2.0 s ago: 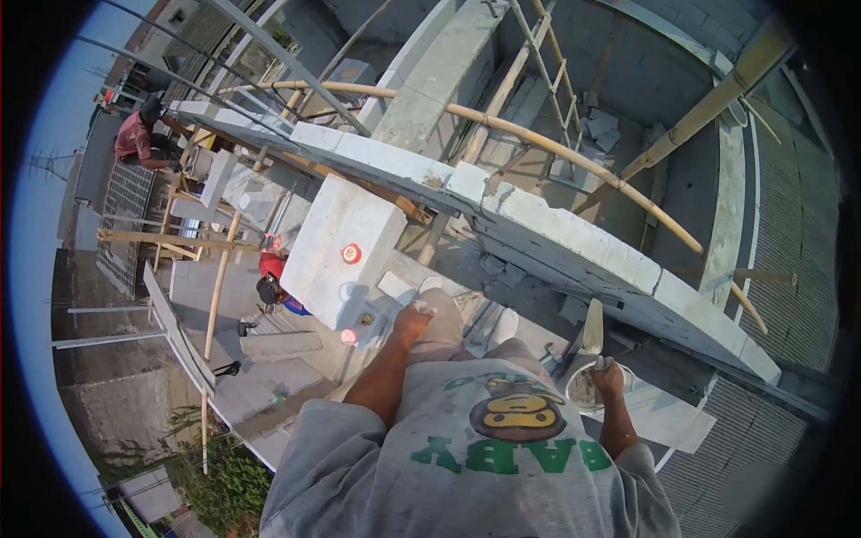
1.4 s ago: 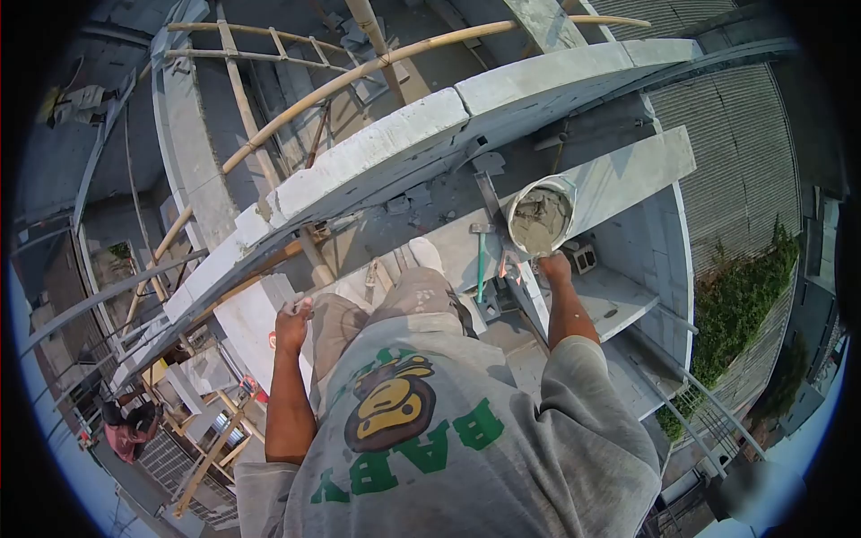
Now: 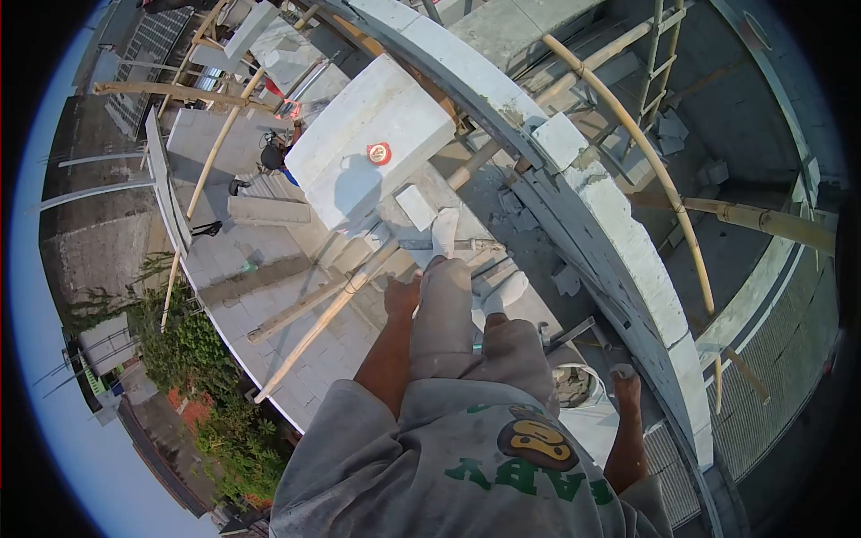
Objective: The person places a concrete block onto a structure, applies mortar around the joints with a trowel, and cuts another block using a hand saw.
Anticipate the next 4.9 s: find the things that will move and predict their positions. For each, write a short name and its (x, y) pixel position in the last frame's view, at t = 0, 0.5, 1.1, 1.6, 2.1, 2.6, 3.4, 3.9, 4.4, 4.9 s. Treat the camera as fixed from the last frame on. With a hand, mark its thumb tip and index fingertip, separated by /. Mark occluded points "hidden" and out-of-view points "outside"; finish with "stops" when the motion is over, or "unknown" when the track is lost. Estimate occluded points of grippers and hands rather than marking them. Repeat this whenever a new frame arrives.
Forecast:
small cut concrete block: (416, 207) (412, 197) (410, 189) (441, 206) (530, 263) (574, 336) (531, 289) (524, 323) (533, 288) (462, 41)
left hand: (422, 270)/(392, 275) (425, 197)/(394, 218) (421, 201)/(397, 194) (409, 205)/(435, 198) (496, 306)/(503, 225) (538, 385)/(566, 260) (482, 274)/(494, 258) (487, 321)/(492, 278) (487, 269)/(508, 243) (364, 194)/(377, 196)
right hand: (614, 372)/(614, 371) (550, 365)/(554, 364) (514, 302)/(517, 304) (476, 222)/(498, 203) (534, 314)/(582, 242) (571, 383)/(614, 310) (589, 334)/(597, 296) (583, 369)/(589, 298) (562, 333)/(601, 260) (447, 47)/outside

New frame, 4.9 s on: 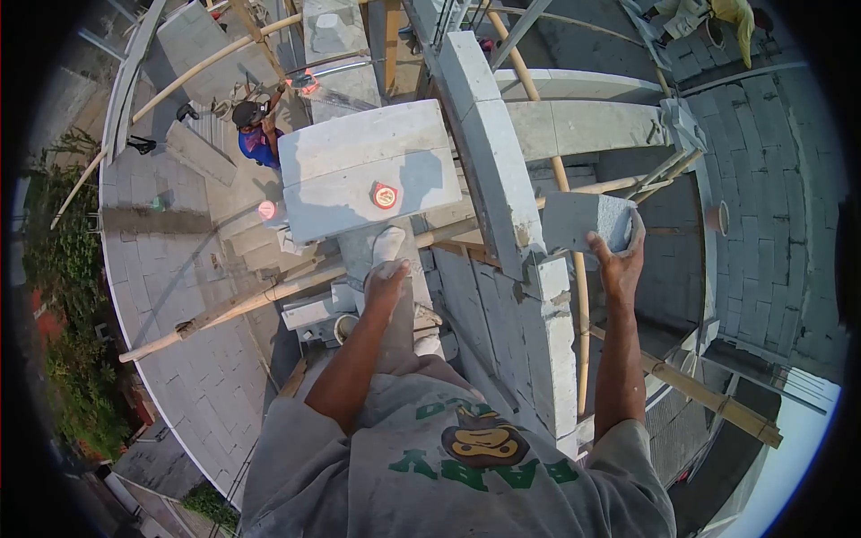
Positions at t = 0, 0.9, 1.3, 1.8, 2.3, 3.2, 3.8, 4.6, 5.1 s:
small cut concrete block: (588, 223) (497, 103) (503, 117) (503, 125) (501, 122) (503, 127) stops
left hand: (406, 264)/(403, 263) (415, 216)/(418, 223) (420, 215)/(423, 224) (421, 207)/(425, 217) (418, 204)/(420, 212) (484, 132)/(479, 126) (488, 122)/(487, 120) (488, 142)/(486, 119) (503, 158)/(484, 117)
right hand: (590, 236)/(632, 212) (496, 107)/(523, 84) (502, 121)/(532, 99) (502, 134)/(531, 109) (499, 132)/(528, 108) (501, 135)/(533, 112) (499, 135)/(530, 110) (506, 134)/(535, 107) (508, 128)/(532, 113)

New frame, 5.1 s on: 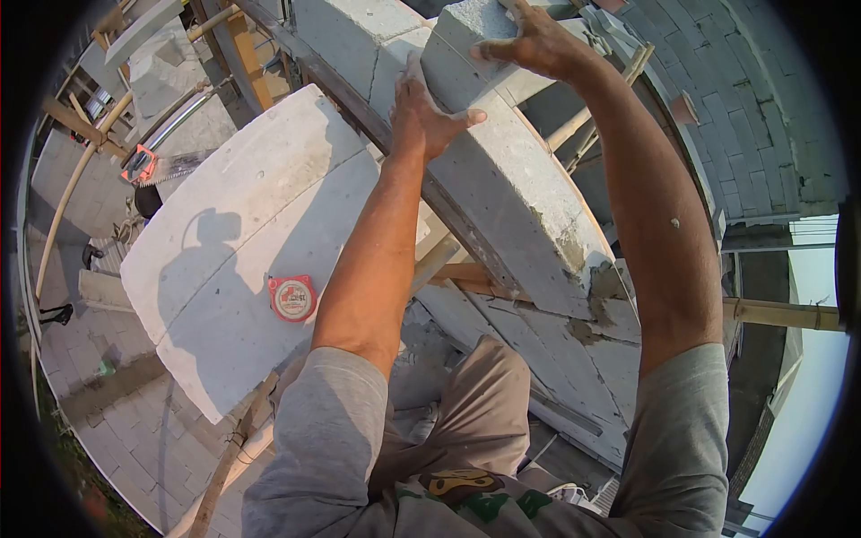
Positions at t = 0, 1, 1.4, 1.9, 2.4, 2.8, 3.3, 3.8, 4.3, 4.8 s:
small cut concrete block: (470, 54) (467, 49) (458, 55) (467, 55) (463, 68) (464, 73) (471, 51) (478, 52) (486, 52) (428, 113)
left hand: (481, 120)/(409, 60) (474, 124)/(413, 70) (487, 111)/(428, 58) (481, 110)/(418, 53) (481, 109)/(420, 53) (481, 108)/(422, 61) (480, 108)/(418, 53) (480, 110)/(417, 57) (482, 111)/(422, 42) (413, 163)/(375, 79)
right hand: (478, 48)/(502, 14) (465, 46)/(466, 29) (459, 53)/(458, 36) (467, 48)/(482, 15) (439, 44)/(440, 11) (434, 50)/(423, 18) (507, 112)/(479, 67) (462, 377)/(458, 341) (475, 378)/(481, 348) (470, 388)/(477, 360)

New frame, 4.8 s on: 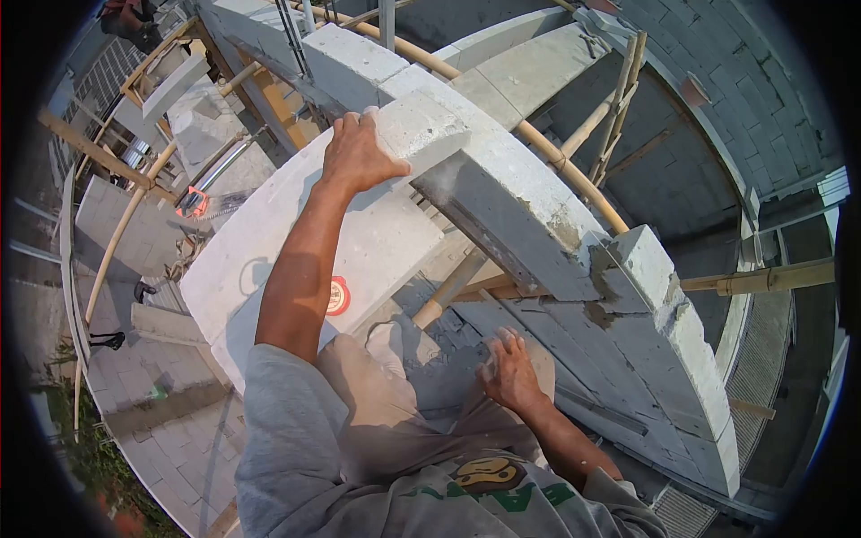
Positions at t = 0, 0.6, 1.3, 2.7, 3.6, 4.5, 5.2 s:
small cut concrete block: (417, 134) (369, 222) (369, 219) (363, 232) stops
left hand: (405, 173)/(369, 116) (357, 264)/(332, 204) (361, 249)/(324, 206) (268, 229)/(248, 223) (267, 230)/(248, 239) (555, 417)/(533, 409) (509, 420)/(488, 412)
right hand: (484, 368)/(489, 341) (486, 366)/(494, 343) (527, 344)/(535, 351) (249, 181)/(256, 177) (379, 305)/(391, 294) (552, 507)/(545, 513) (517, 509)/(516, 508)

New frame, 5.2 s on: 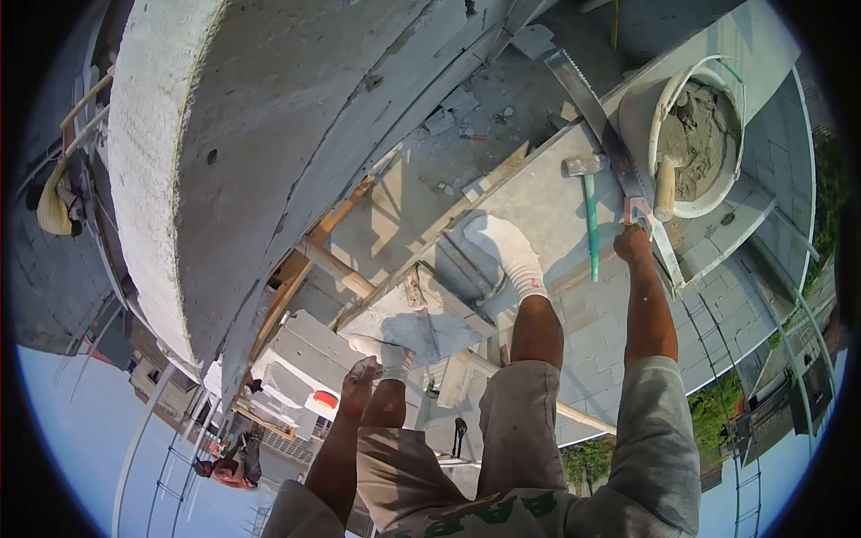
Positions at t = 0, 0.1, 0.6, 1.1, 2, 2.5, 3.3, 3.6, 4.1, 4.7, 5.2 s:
hand saw with orange handle: (608, 141) (606, 139) (611, 155) (529, 165) (322, 363) (284, 414) (284, 388) (282, 399) (284, 408) (280, 413) (278, 413)
left hand: (371, 364)/(376, 359) (377, 361)/(382, 356) (399, 372)/(401, 373) (340, 415)/(312, 417) (300, 405)/(284, 410) (292, 404)/(282, 407) (280, 404)/(288, 403) stops
right hand: (620, 237)/(626, 227) (621, 232)/(626, 226) (613, 242)/(616, 234) (552, 214)/(556, 200) (303, 455)/(300, 456) (269, 500)/(267, 505) (291, 423)/(286, 420) (293, 429)/(285, 424) (294, 433)/(286, 426) (292, 428)/(283, 422) (291, 425)/(281, 421)

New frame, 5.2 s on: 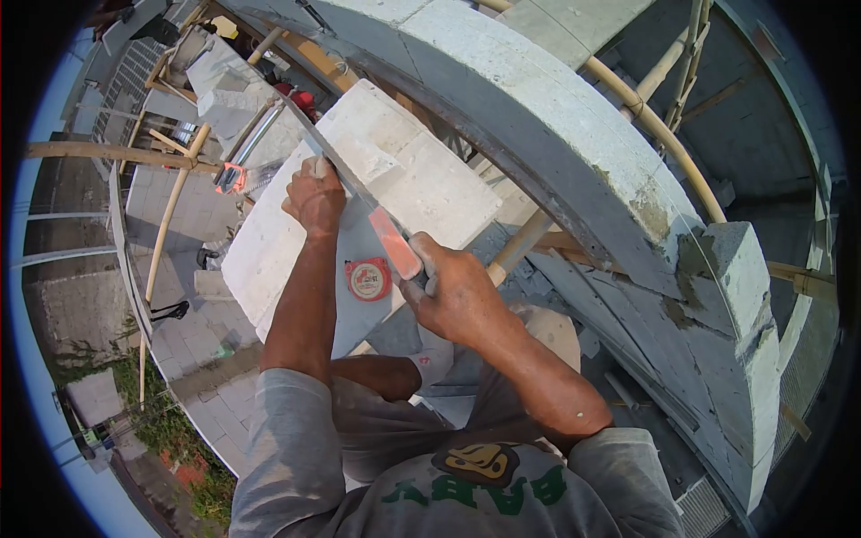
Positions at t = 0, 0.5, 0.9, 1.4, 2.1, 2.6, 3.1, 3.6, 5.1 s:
hand saw with orange handle: (355, 186) (353, 191) (370, 178) (368, 174) (350, 187) (345, 182) (339, 171) (349, 191) (406, 262)
right hand: (407, 283)/(409, 250) (406, 296)/(410, 258) (414, 290)/(420, 245) (409, 287)/(419, 251) (404, 282)/(408, 256) (400, 276)/(401, 245) (401, 267)/(404, 242) (412, 279)/(413, 257) (469, 344)/(467, 330)

